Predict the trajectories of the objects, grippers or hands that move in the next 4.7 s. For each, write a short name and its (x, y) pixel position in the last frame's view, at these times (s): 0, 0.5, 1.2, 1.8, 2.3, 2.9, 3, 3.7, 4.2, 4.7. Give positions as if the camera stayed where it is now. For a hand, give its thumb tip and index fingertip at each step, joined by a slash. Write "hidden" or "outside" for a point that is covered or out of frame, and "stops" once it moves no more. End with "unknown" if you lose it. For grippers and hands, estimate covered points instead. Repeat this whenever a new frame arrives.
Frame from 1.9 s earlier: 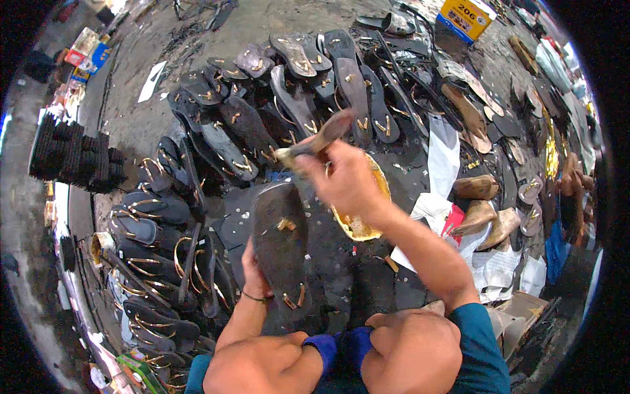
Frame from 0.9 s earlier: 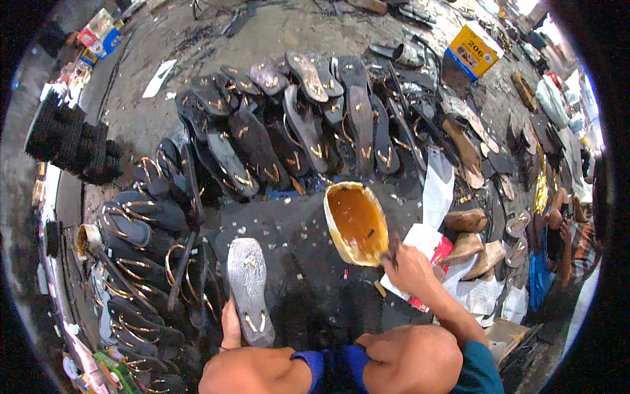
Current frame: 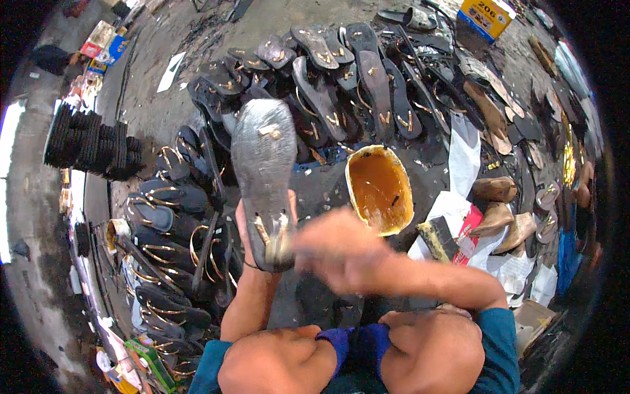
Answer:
wooden-handled glue brush: (320, 256) (322, 259) (310, 260) (442, 209) (422, 185) (415, 213) (415, 221) (310, 198) (311, 253) (326, 187)
black flip-flop with gold straps: (266, 182) (310, 179) (268, 173) (315, 42) stops
black flip-flop with gold straps: (224, 258) (224, 258) (224, 258) (224, 258) (224, 258) (266, 237) (272, 232) (296, 228) (291, 224) (276, 225)
black flip-flop with gold straps: (205, 249) (205, 249) (205, 249) (205, 249) (198, 251) (232, 249) stops
left hand: (243, 188)/(269, 182) (277, 185)/(299, 176) (234, 174)/(260, 162) (336, 45)/(342, 49) (227, 264)/(212, 258) (299, 261)/(281, 238) (300, 248)/(278, 226) (274, 205)/(294, 193) (264, 214)/(286, 201) (243, 217)/(261, 205)
right hand: (312, 281)/(289, 256) (313, 253)/(289, 229) (306, 279)/(282, 259) (422, 213)/(422, 207) (410, 194)/(416, 185) (402, 227)/(417, 222) (407, 238)/(421, 230) (307, 207)/(294, 194) (311, 239)/(304, 228) (313, 205)/(310, 190)

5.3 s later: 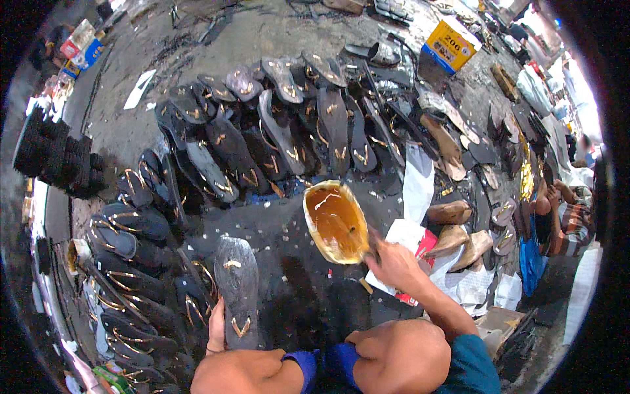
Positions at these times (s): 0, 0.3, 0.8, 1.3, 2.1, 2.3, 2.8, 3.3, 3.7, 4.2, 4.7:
wooden-handled glue brush: (372, 246) (347, 223) (301, 251) (276, 361) (414, 256) (406, 241) (362, 229) (368, 237) (369, 241) (339, 238) (286, 172)
black flip-flop with gold straps: (239, 294) (236, 237) (225, 221) (249, 218) (363, 77) (358, 83) stops
black flip-flop with gold straps: (195, 276) (195, 276) (195, 276) (195, 276) (195, 276) (195, 276) (195, 276) (247, 282) (240, 288) (239, 273) (259, 266)
left hand: (211, 291)/(227, 285) (217, 236)/(237, 228) (212, 227)/(236, 227) (230, 217)/(258, 213) (353, 82)/(360, 84) (362, 122)/(367, 120) (222, 307)/(201, 301) (255, 302)/(246, 300) (249, 307)/(231, 299) (269, 273)/(252, 249) (227, 250)/(245, 237)
right hand: (367, 258)/(373, 249) (326, 245)/(320, 226) (286, 263)/(273, 241) (278, 338)/(255, 334) (398, 262)/(401, 253) (387, 247)/(391, 237) (359, 247)/(366, 239) (359, 249)/(372, 243) (361, 258)/(371, 249) (326, 256)/(321, 244) (281, 192)/(276, 178)

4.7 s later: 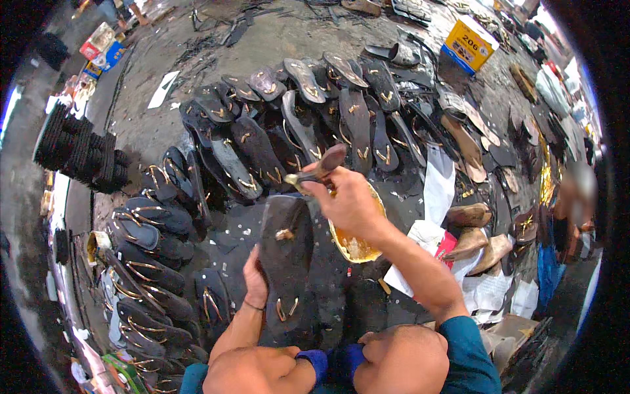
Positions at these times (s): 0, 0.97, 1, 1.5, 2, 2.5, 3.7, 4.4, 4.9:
wooden-handled glue brush: (317, 170) (368, 209) (364, 213) (393, 229) (315, 280) (299, 339) (375, 242) (409, 263) (399, 193)
black flip-flop with gold straps: (286, 261) (259, 294) (263, 293) (250, 240) (240, 219) (259, 217) (211, 183) stops
black flip-flop with gold straps: (212, 303) (212, 303) (212, 303) (212, 303) (212, 303) (212, 303) (212, 303) (255, 279) (212, 311)
left hand: (254, 245)/(273, 234) (228, 275)/(249, 264) (232, 281)/(253, 272) (235, 242)/(254, 233) (223, 223)/(255, 218) (249, 212)/(278, 207) (209, 198)/(204, 195) (275, 294)/(244, 282) (167, 326)/(151, 331)
right hand: (311, 189)/(307, 175) (347, 238)/(348, 230) (359, 220)/(362, 213) (366, 252)/(364, 238) (291, 279)/(278, 263) (302, 326)/(272, 320) (361, 251)/(361, 244) (401, 241)/(404, 234) (382, 200)/(389, 188)

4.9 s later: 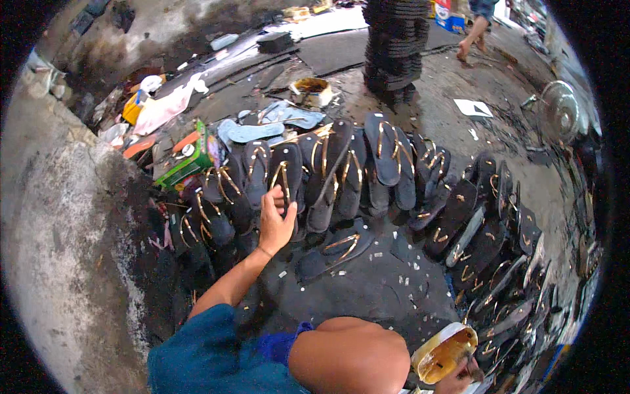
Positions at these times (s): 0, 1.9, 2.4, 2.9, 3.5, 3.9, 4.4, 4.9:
wooden-handled glue brush: (471, 368) (457, 355) (472, 333) (489, 332) (459, 375) (461, 339) (437, 353) (430, 348)
black flip-flop with gold straps: (335, 253) (397, 308) (415, 312) (403, 302) (368, 293) (444, 288) (468, 285) (458, 288)
left hand: (295, 206)/(278, 187) (419, 285)/(427, 285) (431, 287)/(439, 301) (415, 269)/(427, 278) (358, 284)/(365, 298) (432, 273)/(437, 291) (455, 285)/(454, 296) (445, 266)/(456, 269)
right hand: (466, 359)/(472, 359) (446, 348)/(458, 341) (460, 332)/(470, 326) (473, 326)/(481, 322) (449, 373)/(456, 371) (452, 341)/(459, 330) (426, 347)/(449, 336) (409, 355)/(433, 337)

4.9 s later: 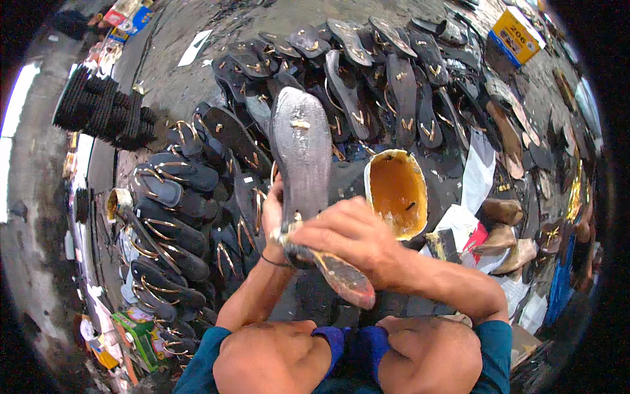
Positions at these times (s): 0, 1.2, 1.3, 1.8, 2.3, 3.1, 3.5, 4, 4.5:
wooden-handled glue brush: (325, 262) (422, 256) (421, 233) (381, 148) (368, 157) (420, 224) (343, 202) (330, 294) (375, 195)
black flip-flop with gold straps: (301, 172) (286, 115) stops
black flip-flop with gold straps: hidden (308, 244) (305, 241) (309, 239) (314, 240) (278, 253) (306, 175) (288, 171) (299, 177)
left hand: (273, 178)/(285, 162) (333, 249)/(325, 222) (326, 236)/(321, 211) (284, 210)/(315, 200) (273, 213)/(310, 190) (268, 202)/(291, 199) (286, 181)/(318, 180) (274, 179)/(302, 181) (279, 181)/(311, 179)
right hand: (323, 286)/(297, 263) (421, 260)/(428, 256) (406, 251)/(407, 246) (354, 169)/(356, 154) (358, 157)/(355, 149) (413, 237)/(421, 226) (334, 217)/(333, 195) (330, 280)/(311, 263) (330, 292)/(313, 278)

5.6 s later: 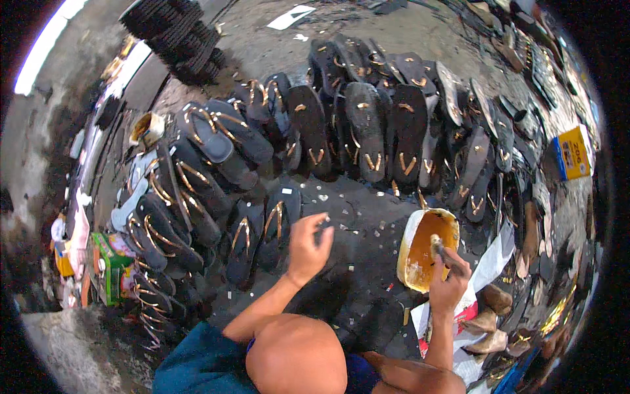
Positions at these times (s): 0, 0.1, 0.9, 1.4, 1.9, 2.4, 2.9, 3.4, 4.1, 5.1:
wooden-handled glue brush: (448, 258) (446, 255) (369, 262) (363, 274) (424, 251) (455, 287) (360, 323) (356, 308) (442, 293) (423, 306)
black flip-flop with gold straps: (279, 224) (275, 220) (348, 246) (363, 264) (294, 257) (315, 240) (367, 199) (391, 215) (460, 154) (452, 159)
black flip-flop with gold straps: (243, 240) (243, 240) (243, 240) (243, 240) (243, 240) (243, 240) (243, 240) (243, 240) (243, 240) (307, 247)
left hand: (331, 228)/(325, 214) (289, 237)/(280, 227) (334, 208)/(355, 207) (325, 215)/(364, 218) (278, 211)/(301, 209) (293, 225)/(315, 229) (335, 193)/(356, 202) (358, 197)/(378, 200) (429, 153)/(436, 149) (332, 272)/(328, 240)
right hand: (441, 260)/(447, 254) (435, 258)/(442, 253) (371, 257)/(373, 243) (376, 265)/(379, 254) (397, 265)/(400, 255) (435, 298)/(436, 287) (355, 314)/(359, 287) (362, 297)/(358, 282) (420, 292)/(427, 281) (417, 318)/(425, 315)

